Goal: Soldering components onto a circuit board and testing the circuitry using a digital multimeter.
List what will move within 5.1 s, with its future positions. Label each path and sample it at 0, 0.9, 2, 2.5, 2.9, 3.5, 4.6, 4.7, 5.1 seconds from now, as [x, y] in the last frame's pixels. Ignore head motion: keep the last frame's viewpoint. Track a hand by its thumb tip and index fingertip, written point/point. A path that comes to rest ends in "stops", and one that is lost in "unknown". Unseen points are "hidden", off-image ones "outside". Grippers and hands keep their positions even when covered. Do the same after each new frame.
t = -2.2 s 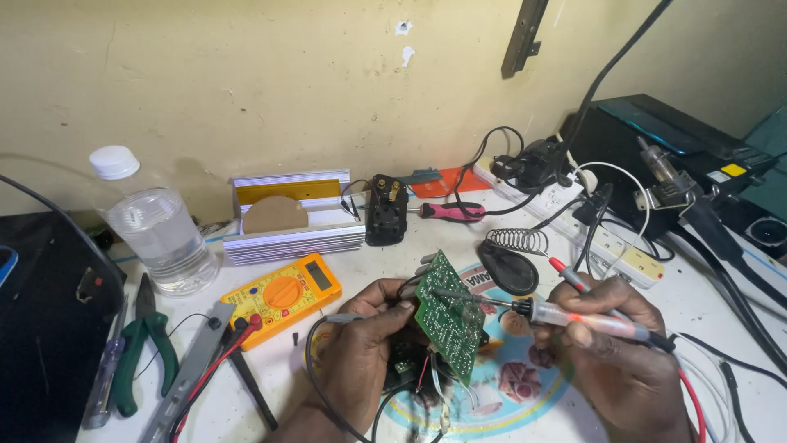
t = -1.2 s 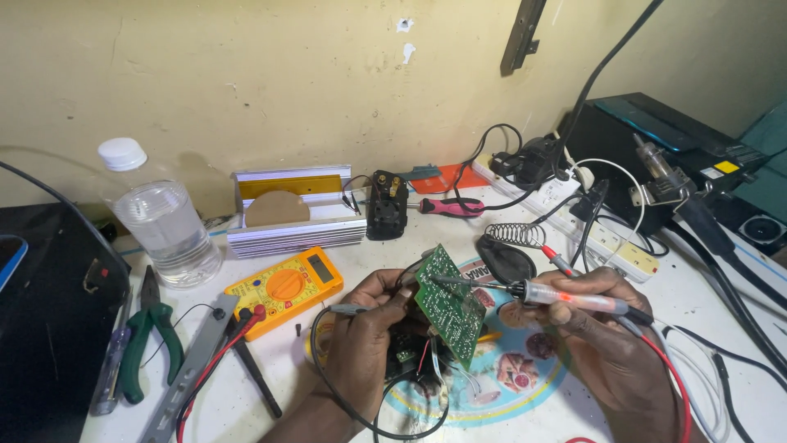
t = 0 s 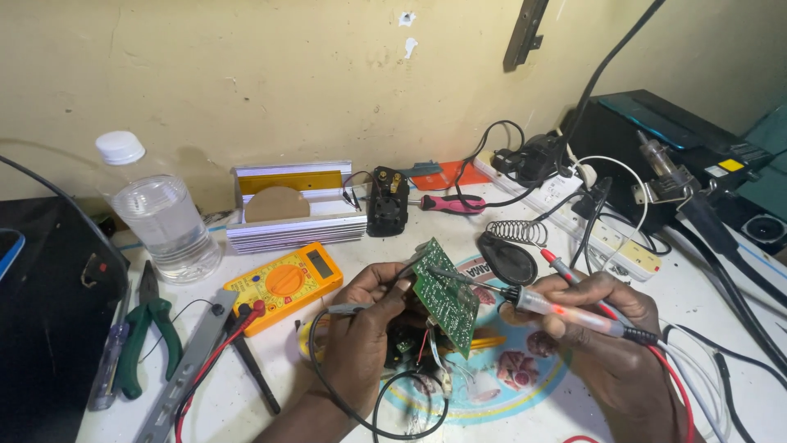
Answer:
circuit board with yellow transformer: [444, 298] [441, 287] [445, 289] [449, 295] [449, 294] [457, 289] [587, 291] [581, 295] [604, 310]
soldering iron with clear handle: [556, 310] [547, 303] [554, 306] [584, 299] [634, 275] [514, 322] [658, 259] [652, 262] [664, 258]
red and gray multimeter probe: [571, 278] [555, 277] [561, 275] [591, 265] [667, 255] [532, 286] [693, 262] [681, 258] [680, 254]
black and gray multimeter probe: [357, 308] [359, 316] [372, 317] [383, 318] [376, 321] [394, 330] [433, 375] [443, 372] hidden
left hand: [408, 285]/[415, 273] [410, 285]/[413, 273] [411, 286]/[415, 283] [414, 290]/[423, 290] [412, 292]/[417, 293] [434, 312]/[442, 305] [483, 311]/[471, 266] [499, 323]/[464, 271] [541, 361]/[500, 369]
right hand: [546, 326]/[564, 314] [550, 294]/[563, 302] [554, 305]/[564, 306] [597, 295]/[608, 306] [656, 271]/[669, 286] [477, 322]/[489, 315] [661, 273]/[689, 283] [651, 274]/[680, 282] [677, 272]/[688, 278]

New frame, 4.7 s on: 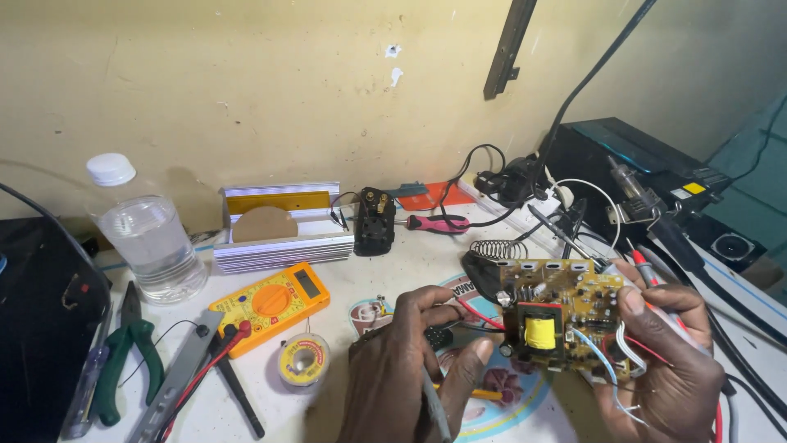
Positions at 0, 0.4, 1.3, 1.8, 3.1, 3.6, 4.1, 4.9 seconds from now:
circuit board with yellow transformer: [563, 316] [586, 330] [594, 332] [550, 336] [505, 327] [491, 318] [463, 310] [452, 300]
soldering iron with clear handle: [627, 284] [639, 280] [657, 282] [611, 290] [592, 315] [574, 319] [542, 364] [544, 355]
red and gray multimeter probe: [653, 281] [652, 276] [685, 285] [630, 289] [612, 293] [594, 294] [607, 355] [587, 331]
left hand: [485, 346]/[451, 294] [525, 383]/[487, 392] [518, 415]/[511, 382] [543, 406]/[499, 338] [471, 357]/[452, 309] [457, 332]/[452, 283] [448, 279]/[453, 277] [427, 298]/[426, 243]
right hand: [627, 295]/[653, 303] [651, 294]/[661, 299] [666, 295]/[695, 306] [614, 295]/[636, 309] [569, 311]/[597, 316] [551, 319]/[580, 319] [517, 358]/[535, 380] [501, 355]/[529, 360]

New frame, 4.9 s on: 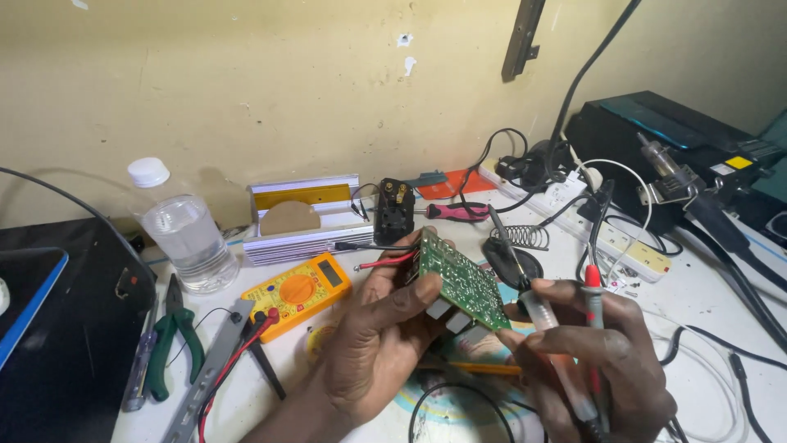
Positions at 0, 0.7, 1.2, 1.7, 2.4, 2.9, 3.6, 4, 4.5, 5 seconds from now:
circuit board with yellow transformer: [460, 283] [435, 259] [435, 256] [433, 253] [433, 255] [439, 262] [447, 265] [447, 268] [406, 247] [422, 278]
soldering iron with clear handle: [550, 335] [615, 344] [618, 346] [620, 343] [619, 340] [621, 348] [636, 341] [629, 343] [631, 297] [640, 282]
red and gray multimeter probe: [594, 310] [649, 290] [651, 294] [647, 295] [636, 291] [640, 294] [653, 295] [644, 297] [682, 273] [697, 275]
left hand: [433, 280]/[435, 228] [406, 311]/[406, 196] [403, 305]/[404, 193] [403, 301]/[404, 189] [400, 306]/[408, 191] [411, 319]/[412, 199] [424, 318]/[425, 198] [426, 324]/[422, 204] [363, 241]/[369, 234] [376, 210]/[434, 213]
right hand: [507, 335]/[534, 339] [619, 357]/[628, 314] [622, 357]/[630, 319] [621, 346]/[628, 316] [618, 338]/[627, 324] [621, 355]/[624, 330] [642, 335]/[640, 319] [627, 342]/[629, 323] [641, 294]/[659, 283] [636, 267]/[662, 275]

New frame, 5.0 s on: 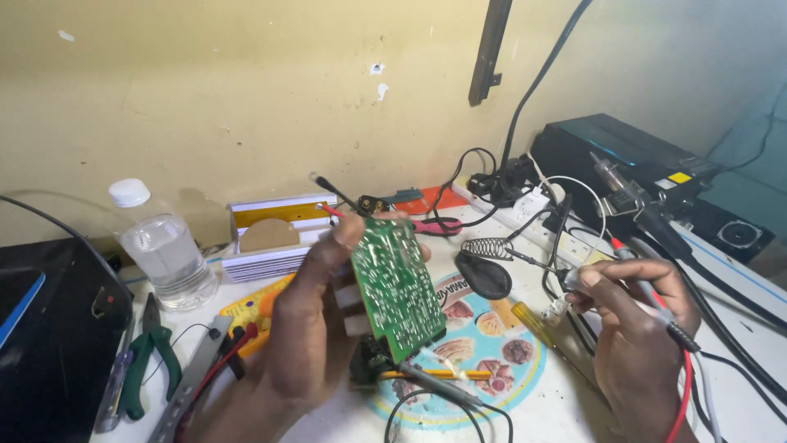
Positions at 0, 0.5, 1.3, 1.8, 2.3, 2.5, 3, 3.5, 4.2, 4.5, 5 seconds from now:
circuit board with yellow transformer: [396, 288] [404, 322] [415, 365] [427, 359] [423, 364] [423, 367] [428, 363] [423, 366] [416, 364] [430, 389] [413, 419]
soldering iron with clear handle: [593, 287] [580, 292] [613, 296] [607, 287] [615, 282] [593, 268] [552, 271] stops
red and gray multimeter probe: [639, 278] [615, 283] [645, 278] [641, 275] [640, 263] [613, 253] [565, 282] [561, 374] [508, 293] [494, 305] [459, 359]
black and gray multimeter probe: [433, 384] [433, 384] [412, 301] [401, 293] [401, 293] [401, 293] [401, 293] [401, 293] [401, 293] [401, 293] [363, 261]
black plastic panel with yellow wire: [373, 361] [373, 361] [381, 287] [358, 278] stops
orange tweezers: [439, 374] [439, 374] [395, 321] [368, 352] stops
left hand: [349, 224]/[405, 227] outside/[468, 437] [365, 326]/[382, 300] [426, 384]/[437, 384] [399, 394]/[439, 366] [407, 391]/[438, 369] [412, 385]/[433, 366] [431, 359]/[408, 330] [427, 367]/[404, 318] [431, 394]/[429, 349] [401, 345]/[416, 242]
right hand: [588, 273]/[611, 279] [551, 291]/[574, 281] [596, 281]/[610, 286] [573, 277]/[598, 279] [580, 261]/[602, 276] [555, 252]/[581, 271] [531, 289]/[536, 272] [518, 367]/[507, 359] [471, 313]/[472, 288] [487, 315]/[466, 295] [426, 369]/[427, 390]

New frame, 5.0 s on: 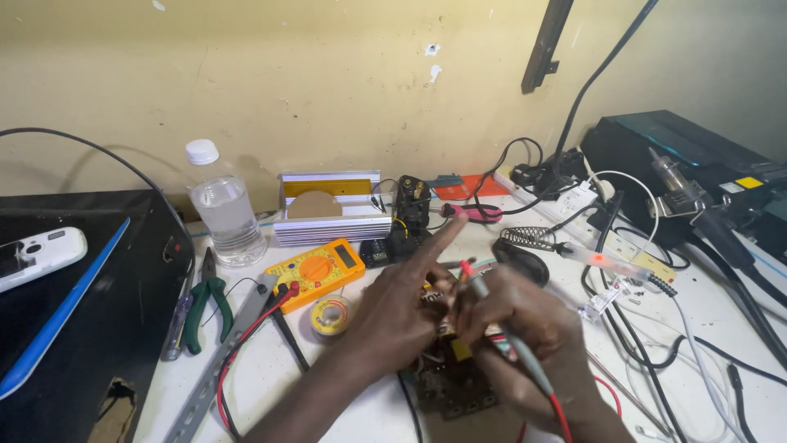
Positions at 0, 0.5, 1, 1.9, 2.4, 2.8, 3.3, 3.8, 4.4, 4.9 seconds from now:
circuit board with yellow transformer: [455, 372] [455, 371] [452, 335] [463, 326] [460, 336] [460, 336] [460, 336] [460, 336] [460, 336] [455, 329]
red and gray multimeter probe: [504, 322] [504, 331] [484, 319] [523, 298] [527, 306] [539, 299] [537, 301] [548, 314] [540, 306] [509, 317]
black and gray multimeter probe: [413, 229] [375, 186] [251, 107] [406, 303] [422, 299] [417, 297] [415, 295] [411, 293] [397, 291] [400, 297]
left hand: [441, 312]/[465, 216] [326, 176]/[359, 176] [110, 74]/[216, 74] [448, 305]/[459, 301] [477, 300]/[475, 299] [468, 293]/[472, 297] [464, 292]/[455, 300] [449, 277]/[444, 299] [453, 281]/[448, 289] [355, 231]/[416, 262]
right hand: [470, 329]/[471, 346] [456, 366]/[470, 334] [469, 323]/[451, 321] [487, 295]/[484, 301] [477, 316]/[487, 306] [493, 303]/[496, 304] [494, 304]/[497, 308] [501, 315]/[512, 330] [497, 315]/[492, 306] [470, 314]/[471, 313]

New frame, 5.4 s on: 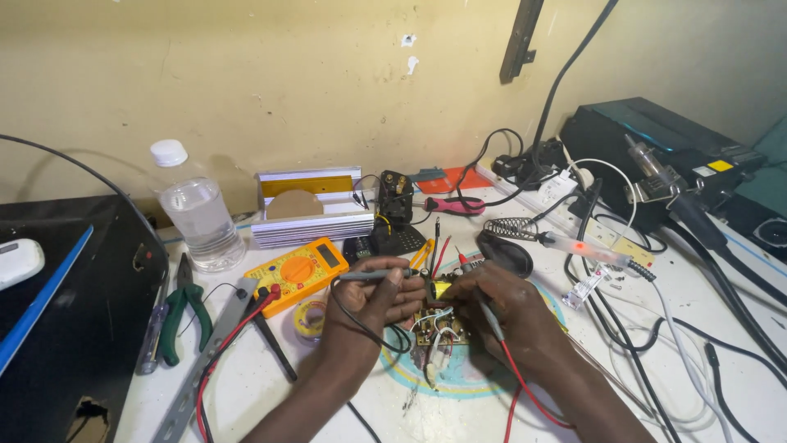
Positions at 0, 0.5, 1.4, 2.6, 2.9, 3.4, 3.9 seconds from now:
red and gray multimeter probe: [484, 303] [489, 296] [495, 292] [499, 301] [510, 312] [487, 329] [451, 365]
black and gray multimeter probe: [375, 274] [387, 289] [438, 349] [428, 362] [415, 329] [413, 328] [407, 329]
left hand: [400, 271]/[407, 264] [409, 282]/[419, 287] [454, 355]/[459, 329] [466, 350]/[479, 337] [437, 319]/[450, 301] [435, 319]/[443, 310] [412, 355]/[435, 312]
right hand: [476, 326]/[448, 298] [456, 292]/[453, 288] [461, 290]/[458, 288] [460, 310]/[456, 292] [461, 326]/[482, 320] [464, 352]/[461, 335] [441, 379]/[437, 374]

